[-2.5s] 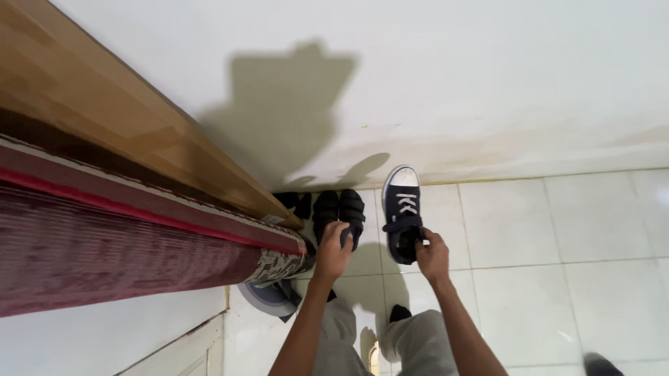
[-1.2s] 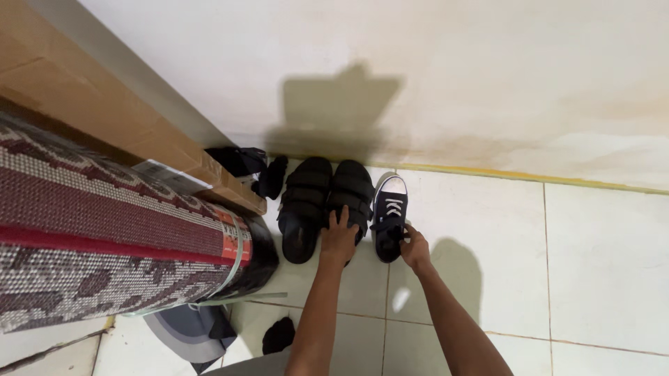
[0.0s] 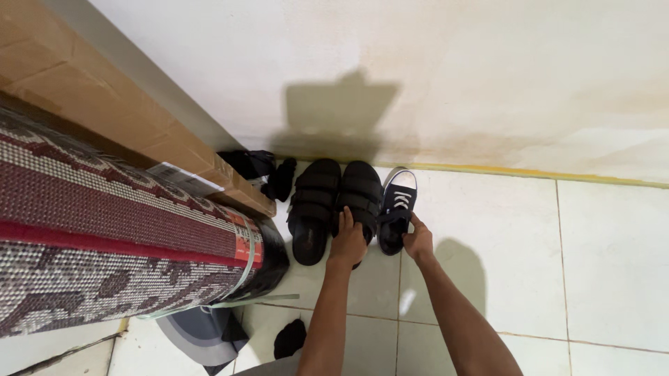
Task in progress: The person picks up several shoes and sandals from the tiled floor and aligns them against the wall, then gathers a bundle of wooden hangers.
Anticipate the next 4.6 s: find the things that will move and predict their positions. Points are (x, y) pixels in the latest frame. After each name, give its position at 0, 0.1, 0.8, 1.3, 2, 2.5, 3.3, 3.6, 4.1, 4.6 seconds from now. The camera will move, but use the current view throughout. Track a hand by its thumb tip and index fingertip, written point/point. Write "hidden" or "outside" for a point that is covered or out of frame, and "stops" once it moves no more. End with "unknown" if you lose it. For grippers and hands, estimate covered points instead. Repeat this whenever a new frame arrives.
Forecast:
small black canvas sneaker with white toe cap: (397, 210) (399, 208) (410, 207) (410, 207) (410, 207) (410, 207) hidden hidden hidden hidden
left hand: (359, 239)/(357, 231) (359, 239)/(359, 230) (383, 228)/(378, 202) (480, 260)/(478, 214) outside unknown
right hand: (406, 233)/(410, 210) (411, 231)/(412, 208) (428, 218)/(425, 214) (583, 276)/(559, 256) outside unknown

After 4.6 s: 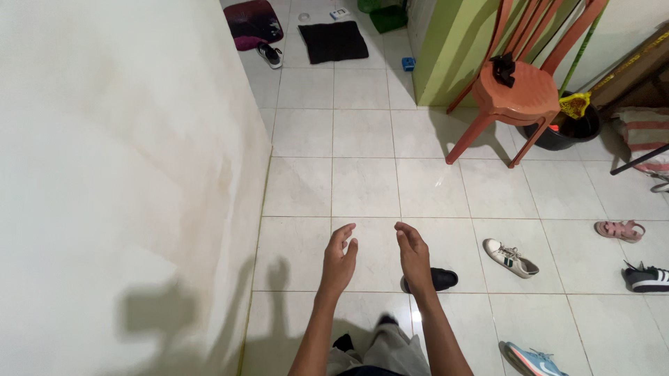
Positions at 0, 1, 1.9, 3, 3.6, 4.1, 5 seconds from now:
left hand: (355, 239)/(353, 224) (408, 144)/(407, 136) (489, 94)/(496, 94) (588, 107)/(596, 110) (641, 119)/(649, 122) outside outside
right hand: (401, 232)/(397, 225) (443, 147)/(438, 145) (518, 119)/(519, 121) (601, 143)/(602, 146) (645, 161)/(642, 163) outside outside

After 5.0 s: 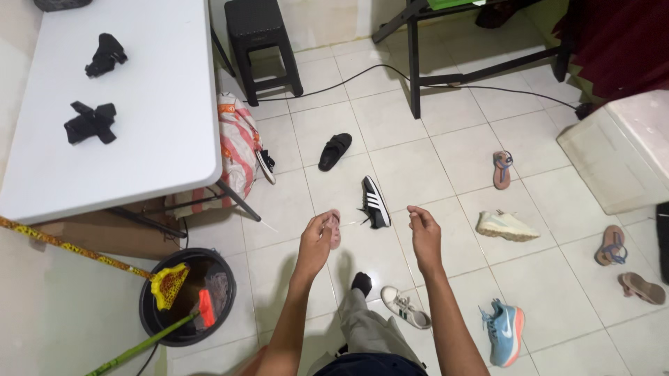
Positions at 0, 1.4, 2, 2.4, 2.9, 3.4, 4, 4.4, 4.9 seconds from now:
black sneaker with three white stripes: (375, 203) (375, 203) (375, 203) (375, 203) (375, 203) (370, 210) (369, 220) (371, 217) (386, 203)
left hand: (328, 226)/(331, 215) (318, 106)/(323, 103) (326, 109)/(331, 109) (348, 125)/(348, 122) (356, 175)/(357, 173) (359, 210)/(356, 206) (365, 218)/(365, 212) (362, 224)/(366, 208) (374, 213)/(373, 195)
right hand: (413, 215)/(408, 210) (393, 110)/(389, 114) (397, 121)/(395, 125) (400, 160)/(399, 163) (380, 197)/(386, 193) (373, 234)/(379, 217) (369, 235)/(374, 227) (369, 232)/(373, 230) (381, 217)/(384, 216)

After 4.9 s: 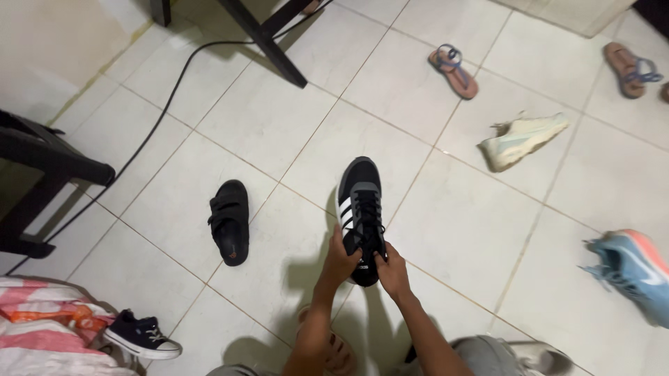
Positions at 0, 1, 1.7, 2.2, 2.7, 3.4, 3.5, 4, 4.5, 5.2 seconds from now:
left hand: (360, 250)/(336, 223) outside/(585, 124) outside outside outside outside outside outside unknown
right hand: (378, 251)/(379, 243) outside/(668, 220) outside outside outside outside outside unknown

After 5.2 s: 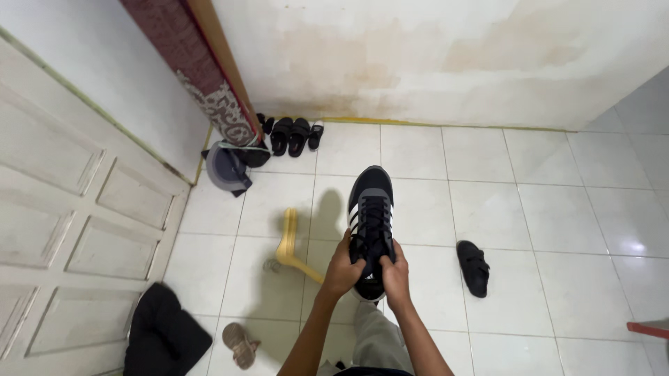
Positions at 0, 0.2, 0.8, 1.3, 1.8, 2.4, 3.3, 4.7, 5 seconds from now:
black sneaker with three white stripes: (371, 231) (375, 198) (382, 146) (368, 116) (337, 86) (344, 71) (351, 68) (342, 127) (340, 133)
left hand: (361, 260)/(347, 228) (365, 229)/(353, 200) (373, 176)/(360, 154) (360, 144)/(350, 124) (329, 114)/(323, 97) (335, 102)/(330, 86) (350, 101)/(333, 85) (338, 148)/(333, 133) (338, 149)/(332, 137)
right hand: (385, 258)/(389, 237) (389, 226)/(390, 207) (393, 175)/(392, 163) (379, 143)/(379, 133) (347, 117)/(352, 110) (353, 101)/(359, 93) (365, 99)/(364, 89) (350, 143)/(352, 136) (348, 149)/(351, 143)

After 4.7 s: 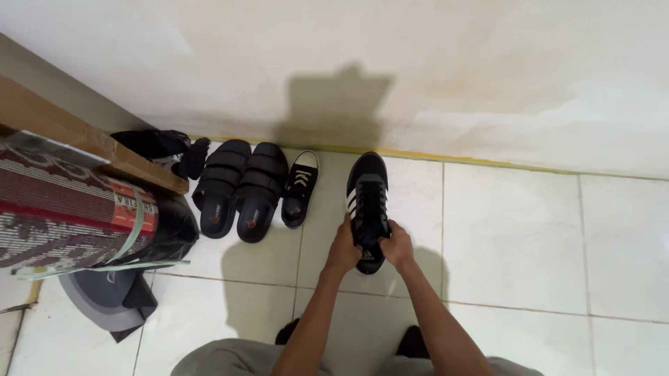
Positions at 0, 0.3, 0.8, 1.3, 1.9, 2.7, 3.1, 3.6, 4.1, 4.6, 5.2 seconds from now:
black sneaker with three white stripes: (368, 211) (360, 209) (356, 206) (359, 208) (354, 235) hidden hidden hidden hidden hidden hidden
left hand: (357, 248)/(346, 211) (355, 236)/(342, 209) (349, 236)/(339, 217) (352, 238)/(342, 218) (302, 249)/(288, 241) outside outside outside outside outside outside
right hand: (382, 235)/(386, 216) (375, 231)/(379, 214) (369, 234)/(373, 215) (373, 235)/(376, 217) (308, 228)/(303, 214) outside outside outside outside outside outside

